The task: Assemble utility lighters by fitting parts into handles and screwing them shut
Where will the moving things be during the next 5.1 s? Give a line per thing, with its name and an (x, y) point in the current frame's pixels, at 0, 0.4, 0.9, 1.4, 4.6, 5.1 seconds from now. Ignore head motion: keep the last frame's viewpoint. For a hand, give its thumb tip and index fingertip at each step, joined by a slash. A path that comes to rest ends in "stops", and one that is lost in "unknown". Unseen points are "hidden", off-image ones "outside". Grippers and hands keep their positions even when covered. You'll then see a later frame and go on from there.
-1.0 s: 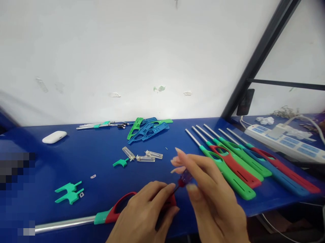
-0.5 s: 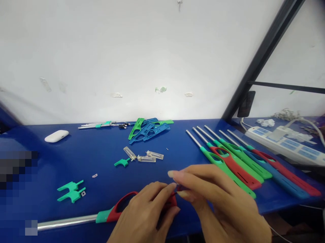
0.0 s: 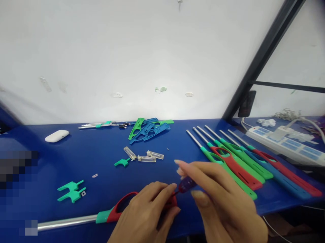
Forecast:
red utility lighter: (113, 215) (113, 215) (113, 216) (113, 215) (213, 168) (211, 181)
small screwdriver: (182, 187) (181, 188) (180, 191) (182, 193) (182, 173) (182, 173)
right hand: (188, 187)/(178, 170) (191, 187)/(178, 171) (183, 190)/(173, 181) (188, 193)/(178, 180) (212, 169)/(216, 168) (169, 138)/(162, 133)

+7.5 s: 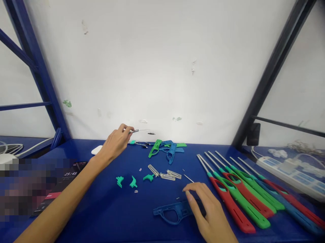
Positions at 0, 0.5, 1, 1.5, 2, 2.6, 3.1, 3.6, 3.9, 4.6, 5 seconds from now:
metal barrel with green collar and wires: (127, 131) (141, 202) (148, 208) (146, 209) (146, 210) (144, 207) (144, 208) (143, 210) (145, 208) stops
left hand: (136, 138)/(134, 131) (143, 202)/(151, 199) (149, 209)/(155, 206) (151, 211)/(153, 212) (149, 211)/(149, 215) (147, 212)/(147, 212) (146, 210)/(149, 209) (146, 212)/(149, 206) (164, 205)/(170, 200) (169, 201)/(169, 209) (169, 201)/(170, 208)
right hand: (190, 195)/(184, 195) (179, 223)/(174, 196) (179, 223)/(174, 198) (179, 224)/(173, 205) (179, 222)/(173, 210) (180, 220)/(173, 210) (178, 216)/(178, 209) (178, 216)/(177, 207) (179, 213)/(179, 211) (181, 211)/(177, 207) (181, 212)/(177, 208)

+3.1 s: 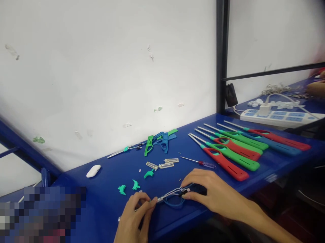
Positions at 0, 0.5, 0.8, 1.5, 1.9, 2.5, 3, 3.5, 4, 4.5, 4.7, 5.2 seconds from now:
green plastic trigger: (136, 185) (136, 185) (136, 185) (136, 185) (136, 185) (136, 185) (136, 185) (136, 185) (136, 185) (136, 186) (135, 184) (163, 192)
left hand: (153, 205)/(157, 202) (154, 206)/(156, 199) (168, 193)/(172, 185) (172, 187)/(175, 193) (172, 187)/(175, 192) (173, 186)/(177, 193) (173, 186)/(176, 193) (153, 190)/(158, 192) (135, 179)/(140, 177) (133, 188)/(137, 182) (136, 183)/(136, 183) (158, 189)/(165, 189)
right hand: (182, 196)/(181, 190) (182, 195)/(180, 189) (182, 193)/(182, 191) (183, 191)/(180, 189) (183, 191)/(180, 189) (183, 194)/(180, 193) stops

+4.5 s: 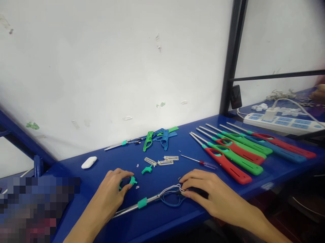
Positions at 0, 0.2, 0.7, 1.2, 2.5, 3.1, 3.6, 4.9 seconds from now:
green plastic trigger: (133, 181) (132, 179) (161, 189) (175, 194) (172, 192) stops
left hand: (129, 182)/(134, 177) (132, 178)/(133, 178) (156, 186)/(163, 187) (167, 190)/(171, 194) (164, 189)/(169, 195) stops
right hand: (183, 194)/(179, 195) (183, 194)/(179, 194) (183, 193)/(179, 194) (182, 193)/(180, 196) (190, 191)/(183, 191) (192, 198)/(173, 197) (195, 197)/(175, 196) (184, 192)/(182, 190)

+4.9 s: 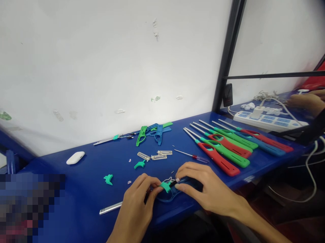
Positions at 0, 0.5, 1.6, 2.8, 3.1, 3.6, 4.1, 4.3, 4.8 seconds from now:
blue handle shell: (177, 190) (176, 191) (175, 193) (174, 195) (174, 196) (175, 195) (175, 196) stops
green plastic trigger: (166, 186) (167, 188) (166, 192) (164, 186) (164, 187) (165, 189) (167, 192) (167, 193) (166, 195)
right hand: (177, 186)/(175, 184) (177, 185)/(173, 188) (177, 191)/(170, 192) (170, 191)/(175, 192) (171, 188)/(176, 195) (171, 176)/(171, 184) (178, 193)/(175, 194) (177, 193)/(176, 195) (178, 196)/(177, 198)

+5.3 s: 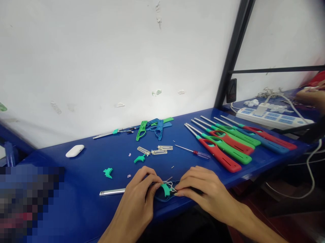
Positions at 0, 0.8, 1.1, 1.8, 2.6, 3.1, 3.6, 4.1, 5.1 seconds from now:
blue handle shell: (174, 192) (174, 193) (174, 193) (176, 188) (175, 191) (176, 189) (176, 190) (175, 190) (175, 184)
metal barrel with green collar and wires: (136, 190) (136, 192) (134, 194) (134, 195) (134, 196) (134, 196) (135, 196) (135, 196) (132, 199)
left hand: (155, 180)/(163, 188) (155, 194)/(169, 186) (152, 195)/(165, 180) (145, 190)/(155, 188) (148, 191)/(159, 191) (146, 191)/(164, 182) (146, 195)/(162, 184) (145, 196)/(162, 184) (126, 172)/(129, 176)
right hand: (176, 192)/(175, 193) (177, 196)/(177, 195) (177, 197)/(178, 195) (177, 195)/(168, 182) (176, 196)/(164, 183) (177, 194)/(166, 177) (175, 194)/(167, 186) (177, 194)/(167, 186) (164, 146)/(164, 149)

